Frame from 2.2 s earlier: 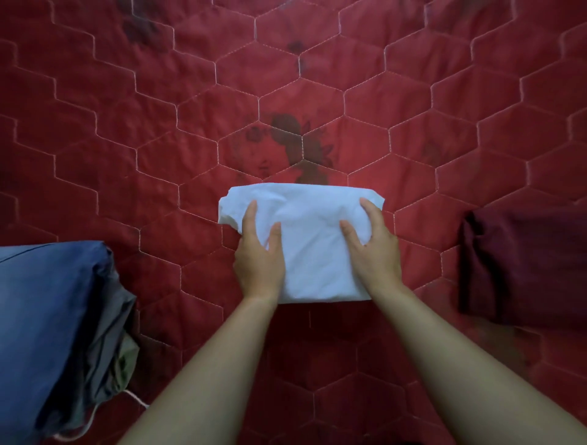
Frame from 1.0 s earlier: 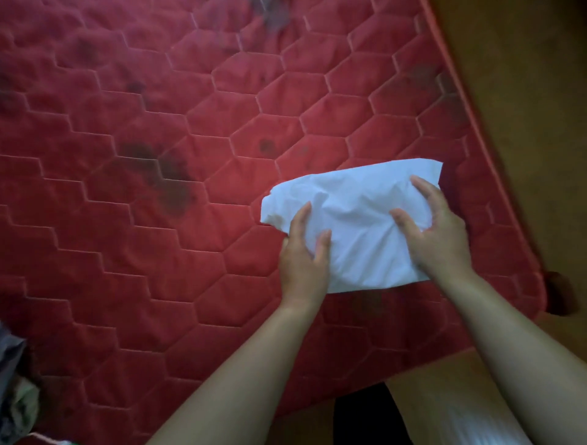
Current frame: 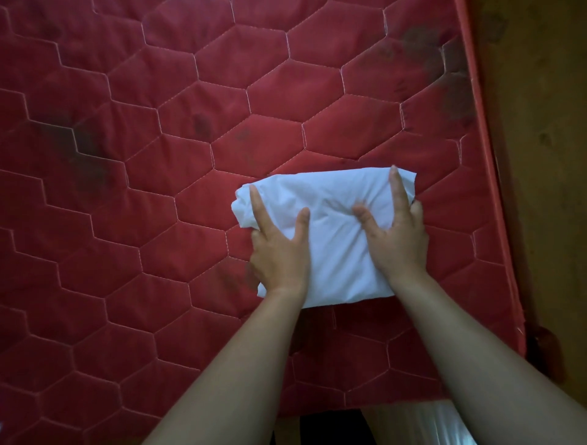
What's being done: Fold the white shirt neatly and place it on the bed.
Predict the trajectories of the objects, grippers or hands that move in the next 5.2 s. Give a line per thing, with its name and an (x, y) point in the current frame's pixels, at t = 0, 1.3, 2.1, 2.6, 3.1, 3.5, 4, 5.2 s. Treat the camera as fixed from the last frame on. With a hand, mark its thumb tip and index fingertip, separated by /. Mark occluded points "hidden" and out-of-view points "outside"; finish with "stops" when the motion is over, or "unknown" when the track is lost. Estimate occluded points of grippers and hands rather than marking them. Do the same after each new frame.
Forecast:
folded white shirt: (332, 235) outside outside outside outside outside outside outside

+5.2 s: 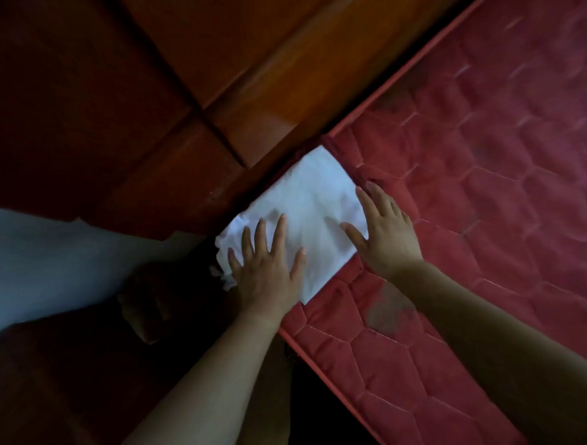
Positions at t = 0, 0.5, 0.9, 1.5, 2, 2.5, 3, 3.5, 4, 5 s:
left hand: (302, 249)/(280, 215) (537, 327)/(510, 262) outside outside outside outside outside outside unknown
right hand: (343, 221)/(360, 187) outside outside outside outside outside outside outside unknown

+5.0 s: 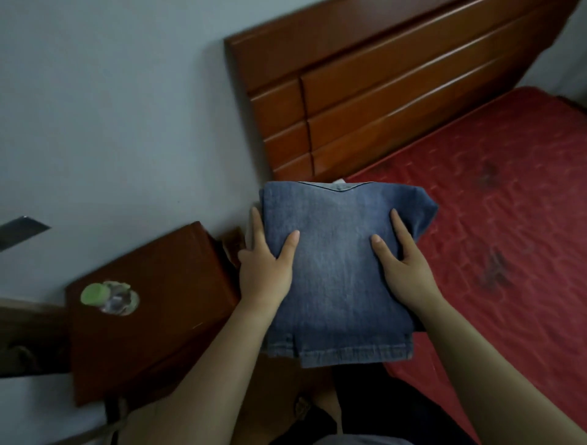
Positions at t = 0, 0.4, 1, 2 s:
stack of folded jeans and trousers: (339, 269) (341, 202) (337, 189) (334, 204)
left hand: (295, 229)/(254, 202) (309, 186)/(275, 175) (316, 188)/(293, 183) (330, 207)/(323, 197)
right hand: (373, 235)/(393, 207) (358, 177)/(367, 157) (347, 172)/(348, 158) (335, 202)/(335, 190)

